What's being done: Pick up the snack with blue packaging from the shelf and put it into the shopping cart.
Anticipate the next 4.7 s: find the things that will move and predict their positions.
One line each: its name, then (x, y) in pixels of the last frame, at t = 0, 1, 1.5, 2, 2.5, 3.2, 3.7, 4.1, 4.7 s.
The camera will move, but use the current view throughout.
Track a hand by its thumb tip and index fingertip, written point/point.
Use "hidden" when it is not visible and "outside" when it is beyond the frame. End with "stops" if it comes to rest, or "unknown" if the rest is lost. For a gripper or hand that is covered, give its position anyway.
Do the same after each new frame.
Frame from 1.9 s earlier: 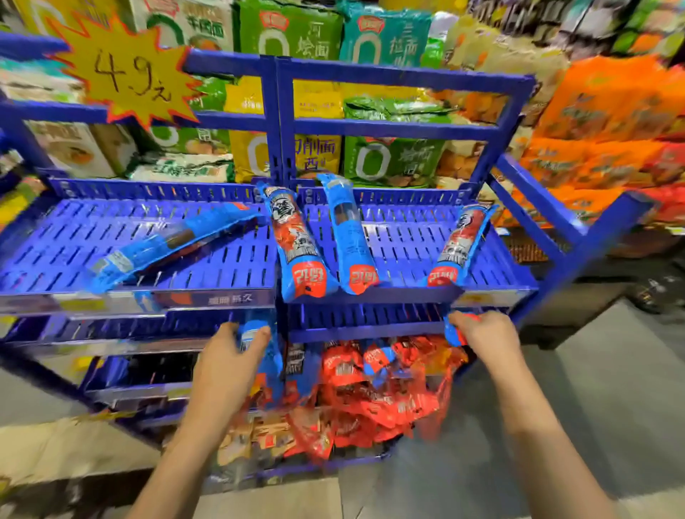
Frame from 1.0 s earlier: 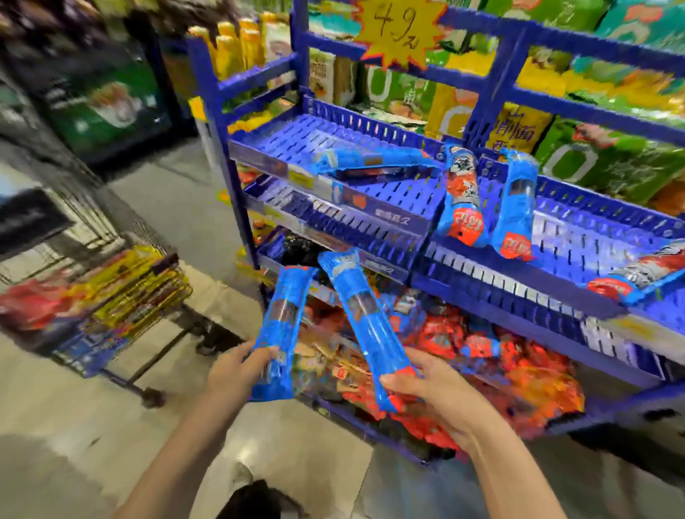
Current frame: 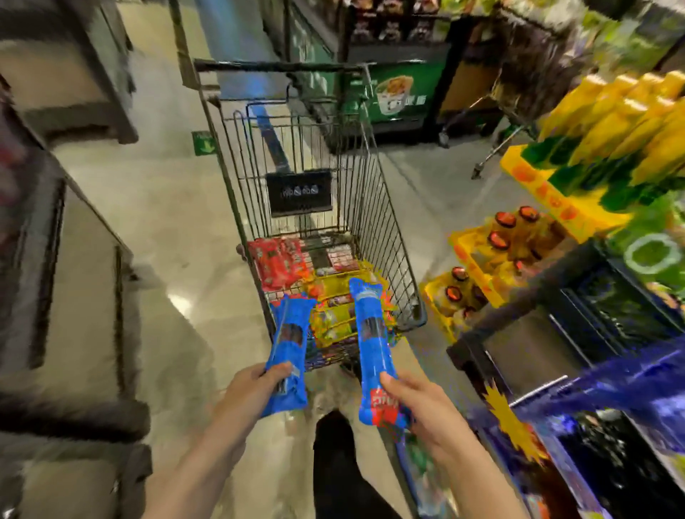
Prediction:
blue snack pack: (289, 353) (284, 316) (283, 322) (281, 324) (276, 316) (276, 316) hidden hidden hidden
blue snack pack: (374, 350) (304, 313) (302, 319) (297, 322) (290, 313) (290, 313) hidden hidden hidden
left hand: (294, 365)/(294, 379) (290, 324)/(288, 327) (290, 331)/(288, 329) (289, 333)/(287, 330) (308, 296)/(303, 293) (404, 465)/(421, 419) outside outside outside
right hand: (376, 383)/(372, 385) (303, 308)/(316, 311) (308, 316)/(313, 314) (310, 311)/(314, 311) (337, 299)/(342, 293) outside outside outside outside

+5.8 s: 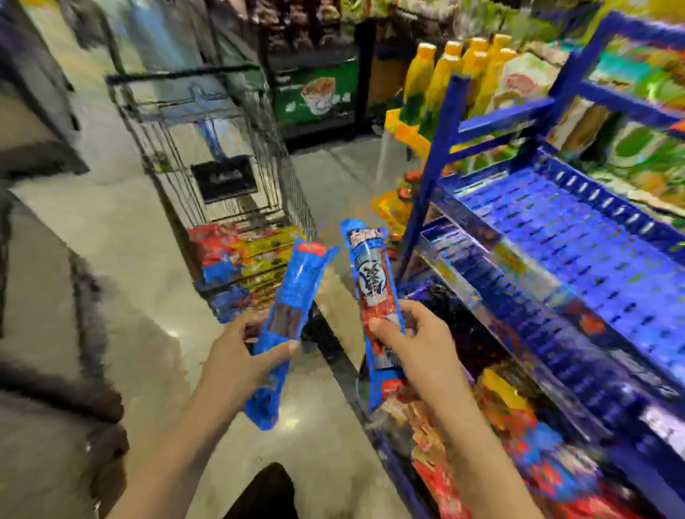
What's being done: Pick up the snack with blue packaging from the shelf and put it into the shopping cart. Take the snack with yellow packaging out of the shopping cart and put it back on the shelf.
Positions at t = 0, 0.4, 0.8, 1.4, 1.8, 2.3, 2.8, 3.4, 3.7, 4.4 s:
blue snack pack: (286, 330) (140, 323) (142, 275) (211, 247) (215, 275) (204, 259) (204, 259) (204, 259) (204, 259) hidden
blue snack pack: (376, 310) (236, 293) (219, 260) (238, 244) (240, 257) (234, 266) (235, 273) stops
left hand: (302, 348)/(280, 325) (153, 328)/(135, 316) (151, 278)/(135, 270) (216, 246)/(206, 250) (221, 276)/(210, 280) (212, 240)/(204, 229) (192, 273)/(176, 243) (175, 230)/(174, 222) (213, 239)/(217, 228) (518, 502)/(573, 432)
right hand: (370, 324)/(375, 314) (224, 299)/(228, 292) (205, 261)/(210, 257) (227, 244)/(234, 242) (231, 253)/(242, 254) (226, 264)/(236, 262) (231, 270)/(238, 267) (221, 223)/(236, 222) (276, 268)/(298, 268) outside

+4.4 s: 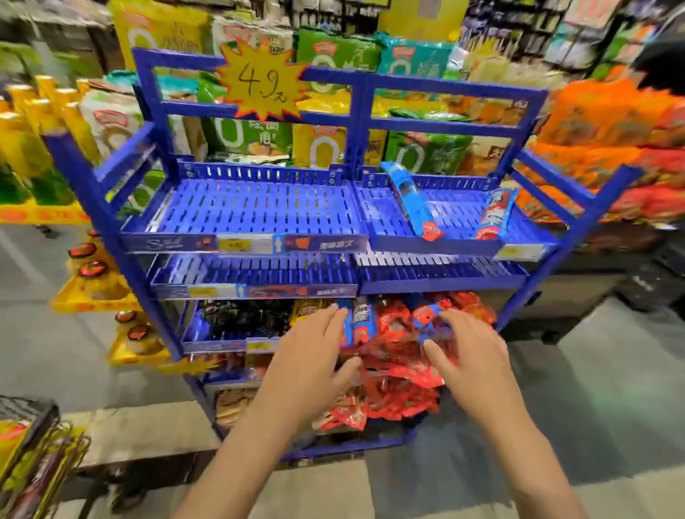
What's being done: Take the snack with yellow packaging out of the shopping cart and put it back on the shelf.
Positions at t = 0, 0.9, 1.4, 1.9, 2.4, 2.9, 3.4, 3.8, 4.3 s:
blue snack pack: (411, 200) (423, 197) (426, 183) (334, 233) outside outside outside outside outside
blue snack pack: (496, 213) (500, 202) (503, 197) (423, 186) (131, 418) outside outside outside outside
left hand: (363, 348)/(348, 293) (431, 195)/(400, 190) (435, 181)/(411, 171) (330, 237)/(318, 221) outside outside outside outside outside
right hand: (428, 343)/(435, 323) (484, 199)/(512, 195) (489, 201)/(506, 203) (418, 192)/(403, 175) (132, 432)/(113, 405) outside outside outside outside

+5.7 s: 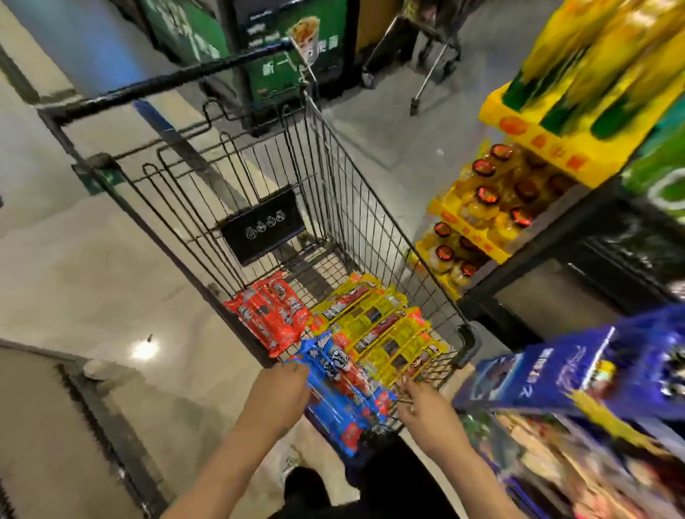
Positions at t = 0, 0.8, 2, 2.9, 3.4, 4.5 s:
yellow snack pack: (369, 318) (369, 318) (374, 319) (451, 381) outside outside
yellow snack pack: (394, 347) (394, 347) (392, 343) (495, 450) outside outside
left hand: (304, 392)/(301, 386) (351, 332)/(349, 323) (375, 326)/(364, 318) (455, 410)/(439, 387) outside outside
right hand: (397, 395)/(401, 381) (384, 358)/(404, 357) (387, 343)/(397, 353) (486, 455)/(480, 455) outside outside

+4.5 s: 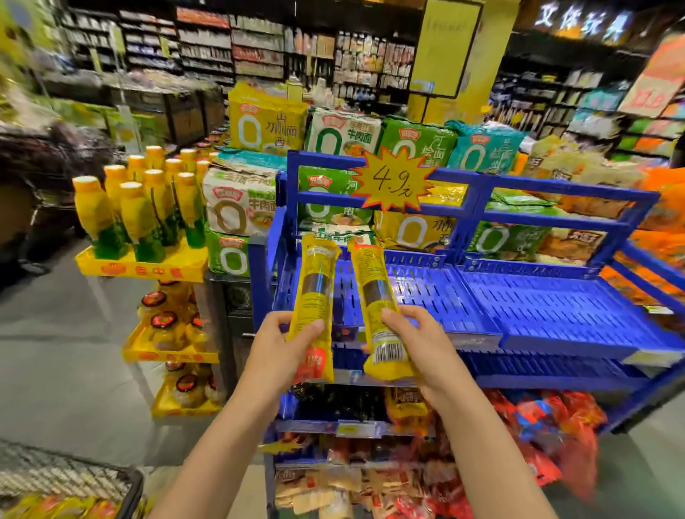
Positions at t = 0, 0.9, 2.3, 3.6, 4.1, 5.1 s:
yellow snack pack: (314, 308) (306, 308) (355, 350) (339, 323) (343, 316) (319, 301)
yellow snack pack: (378, 310) (385, 310) (451, 286) (452, 324) (432, 319) (356, 294)
left hand: (323, 317)/(307, 315) (312, 329)/(320, 318) (335, 380)/(329, 346) (374, 335)/(357, 329) (349, 318)/(351, 324) (321, 290)/(301, 291)
right hand: (375, 304)/(379, 305) (384, 321)/(373, 331) (424, 293)/(428, 293) (408, 340)/(420, 333) (419, 315)/(421, 329) (355, 280)/(367, 300)

